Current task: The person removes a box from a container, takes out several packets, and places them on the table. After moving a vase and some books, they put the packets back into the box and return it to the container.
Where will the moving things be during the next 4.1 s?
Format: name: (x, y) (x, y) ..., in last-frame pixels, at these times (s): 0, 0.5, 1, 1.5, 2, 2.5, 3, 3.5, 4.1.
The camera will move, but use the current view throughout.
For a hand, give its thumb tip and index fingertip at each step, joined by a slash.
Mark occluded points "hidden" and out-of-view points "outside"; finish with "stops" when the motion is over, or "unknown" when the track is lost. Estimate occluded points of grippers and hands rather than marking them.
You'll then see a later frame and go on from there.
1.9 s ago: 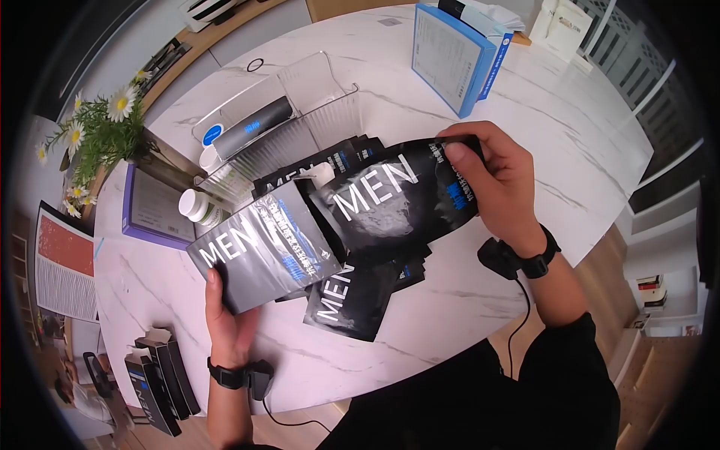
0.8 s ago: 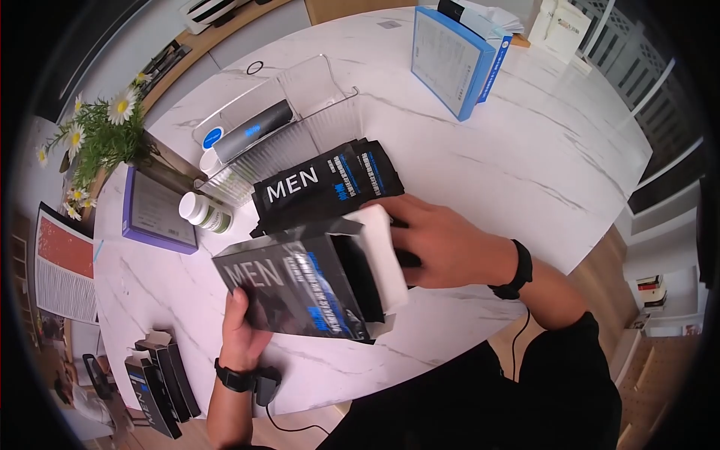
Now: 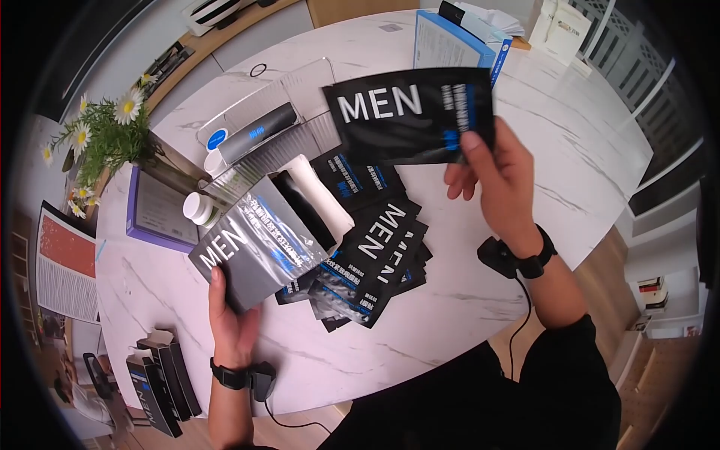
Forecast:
dark gray MEN carton box: (261, 242) (269, 255) (266, 263) (270, 255) (272, 255) (271, 254) (269, 251) (269, 250) (274, 254)
black MEN packet: (411, 116) (384, 176) hidden hidden hidden hidden hidden hidden hidden
black MEN packet: (369, 256) (369, 256) (369, 256) (377, 250) (397, 253) (393, 235) (421, 154) (424, 151) (383, 211)
left hand: (210, 271)/(231, 249) (220, 277)/(237, 250) (207, 281)/(233, 265) (218, 274)/(241, 251) (221, 272)/(243, 251) (220, 273)/(241, 250) (221, 272)/(240, 250) (221, 271)/(239, 249) (225, 274)/(245, 252)
right hand: (469, 132)/(453, 136) (445, 158)/(429, 167) (408, 208)/(402, 170) (410, 219)/(400, 173) (416, 221)/(403, 180) (415, 194)/(406, 158) (473, 148)/(466, 131) (501, 142)/(491, 123) (425, 186)/(414, 178)

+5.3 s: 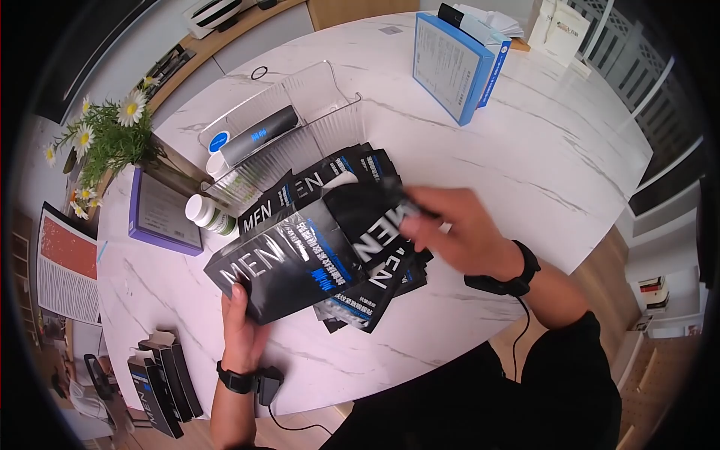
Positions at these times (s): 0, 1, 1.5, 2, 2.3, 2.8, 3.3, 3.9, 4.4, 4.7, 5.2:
dark gray MEN carton box: (285, 263) (267, 244) (281, 267) (285, 264) (281, 257) (272, 256) (239, 236) (235, 233) (262, 243) (264, 245) (283, 256)
black MEN packet: (369, 292) (406, 241) (384, 175) (398, 170) (357, 191) (324, 219) hidden hidden hidden hidden hidden
black MEN packet: (266, 207) (266, 207) (266, 207) (266, 207) hidden hidden hidden hidden (380, 177) (412, 133) (383, 198)
left hand: (226, 282)/(248, 257) (219, 271)/(237, 250) (233, 286)/(251, 256) (231, 285)/(249, 259) (233, 289)/(246, 258) (220, 285)/(247, 259) (198, 274)/(215, 255) (197, 272)/(210, 248) (218, 276)/(233, 251) (217, 270)/(235, 251) (235, 281)/(250, 254)
right hand: (408, 218)/(393, 197) (438, 184)/(431, 190) (466, 145)/(450, 133) (470, 141)/(453, 130) (413, 197)/(399, 189) (398, 232)/(385, 204) (398, 236)/(386, 197) (306, 221)/(294, 203) (416, 162)/(410, 145) (468, 116)/(457, 107) (416, 178)/(408, 167)

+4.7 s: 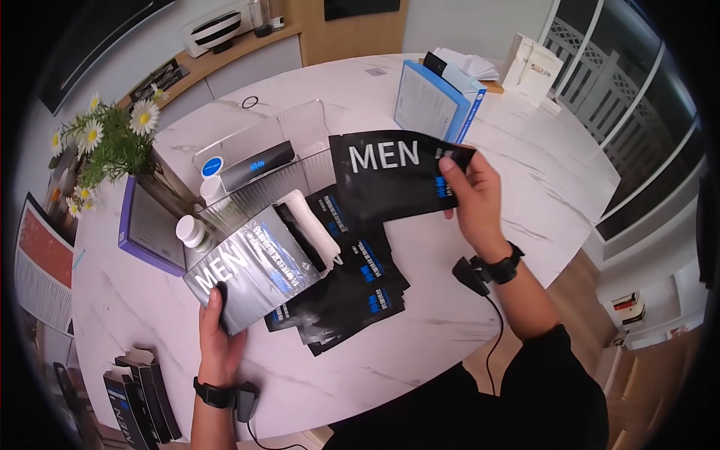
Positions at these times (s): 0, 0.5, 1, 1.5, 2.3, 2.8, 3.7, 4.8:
dark gray MEN carton box: (254, 270) (273, 281) (223, 259) (241, 259) (256, 270) (269, 287) (273, 289) (266, 284)
black MEN packet: (396, 174) (369, 230) hidden hidden hidden hidden hidden hidden
black MEN packet: (328, 211) (328, 211) (328, 211) (346, 235) (393, 200) (378, 227) (372, 238) (369, 234)
left hand: (209, 290)/(226, 273) (227, 301)/(239, 277) (180, 296)/(206, 280) (190, 291)/(210, 271) (203, 291)/(226, 274) (211, 297)/(238, 277) (219, 297)/(239, 281) (218, 298)/(234, 276)
right hand: (445, 160)/(436, 152) (399, 214)/(392, 204) (377, 253)/(365, 220) (386, 239)/(382, 201) (445, 167)/(435, 159) (423, 187)/(415, 181) (409, 199)/(402, 190) (391, 221)/(398, 192)

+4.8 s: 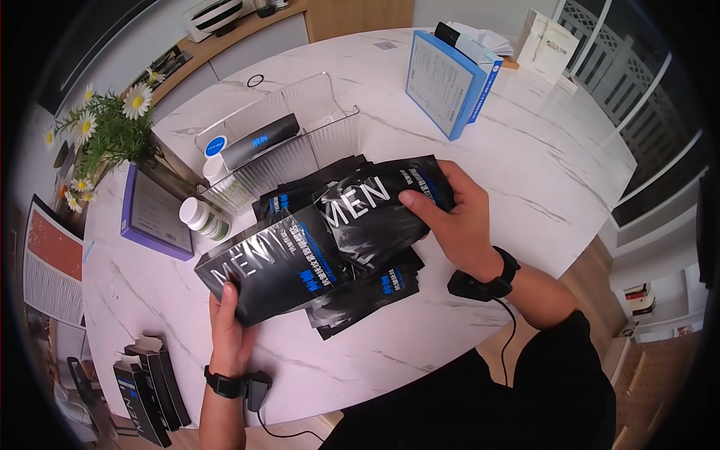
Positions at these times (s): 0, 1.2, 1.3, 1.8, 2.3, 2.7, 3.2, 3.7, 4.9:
dark gray MEN carton box: (272, 265) (272, 266) (273, 267) (290, 280) (249, 254) (227, 240) (246, 254) (269, 264) (202, 273)
black MEN packet: (380, 210) (378, 205) (373, 219) (363, 256) hidden hidden hidden hidden hidden
black MEN packet: (355, 254) (355, 254) (355, 254) (355, 254) (355, 254) (355, 254) (370, 249) (417, 158) hidden
left hand: (221, 282)/(238, 258) (223, 284)/(237, 259) (224, 284)/(238, 260) (227, 290)/(250, 265) (184, 274)/(208, 254) (183, 266)/(200, 253) (192, 279)/(208, 258) (213, 277)/(232, 260) (191, 292)/(207, 258)
right hand: (404, 196)/(411, 164) (395, 208)/(397, 178) (386, 226)/(387, 191) (377, 262)/(379, 258) (417, 235)/(417, 230) (388, 265)/(379, 226) (409, 241)/(405, 190) (464, 136)/(462, 127) (393, 232)/(392, 197)

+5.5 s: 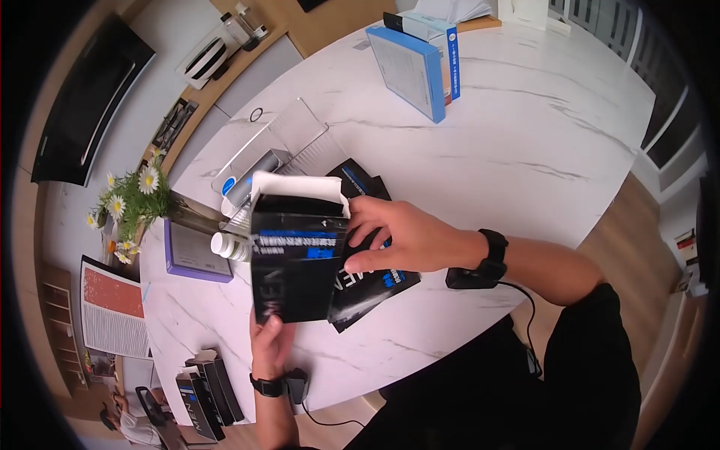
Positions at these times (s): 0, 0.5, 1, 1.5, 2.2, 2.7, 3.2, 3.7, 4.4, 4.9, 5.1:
dark gray MEN carton box: (297, 256) (262, 261) (273, 274) (275, 276) (276, 275) (277, 276) (282, 278) (295, 286) (298, 286) stops
black MEN packet: (358, 276) (358, 276) (360, 269) (368, 261) (364, 169) (349, 191) (343, 240) (353, 254) (355, 257) (358, 263) (358, 263)
left hand: (275, 319)/(274, 280) (223, 295)/(237, 275) (225, 295)/(237, 277) (225, 297)/(236, 277) (226, 296)/(236, 277) (225, 297)/(239, 276) (229, 301)/(248, 278) (235, 304)/(255, 280) stops
right hand: (352, 268)/(341, 220) (367, 253)/(354, 227) (391, 249)/(381, 204) (390, 210)/(380, 184) (395, 145)/(393, 130) (387, 148)/(380, 143) (358, 249)/(353, 238) (355, 242)/(363, 234) (366, 244)/(369, 242) (367, 255)/(369, 252) (367, 255)/(370, 252)

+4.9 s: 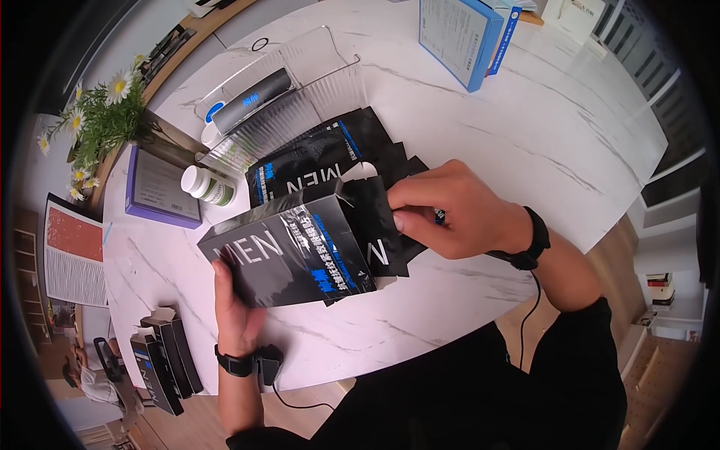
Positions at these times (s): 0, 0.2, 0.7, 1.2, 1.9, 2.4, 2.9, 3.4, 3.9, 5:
dark gray MEN carton box: (288, 252) (288, 252) (289, 252) (298, 251) (266, 227) (271, 234) (274, 232) (279, 236) (288, 242) (313, 179)
black MEN packet: hidden hidden hidden hidden (424, 124) (401, 143) (396, 159) (370, 200) (373, 218) hidden
right hand: (398, 221)/(401, 218) (400, 222)/(403, 219) (392, 219)/(392, 217) (389, 218)/(397, 208) (463, 90)/(464, 79) (459, 95)/(446, 88) (453, 106)/(442, 101) (389, 204)/(389, 188) (392, 209)/(386, 205) (417, 187)/(411, 89)

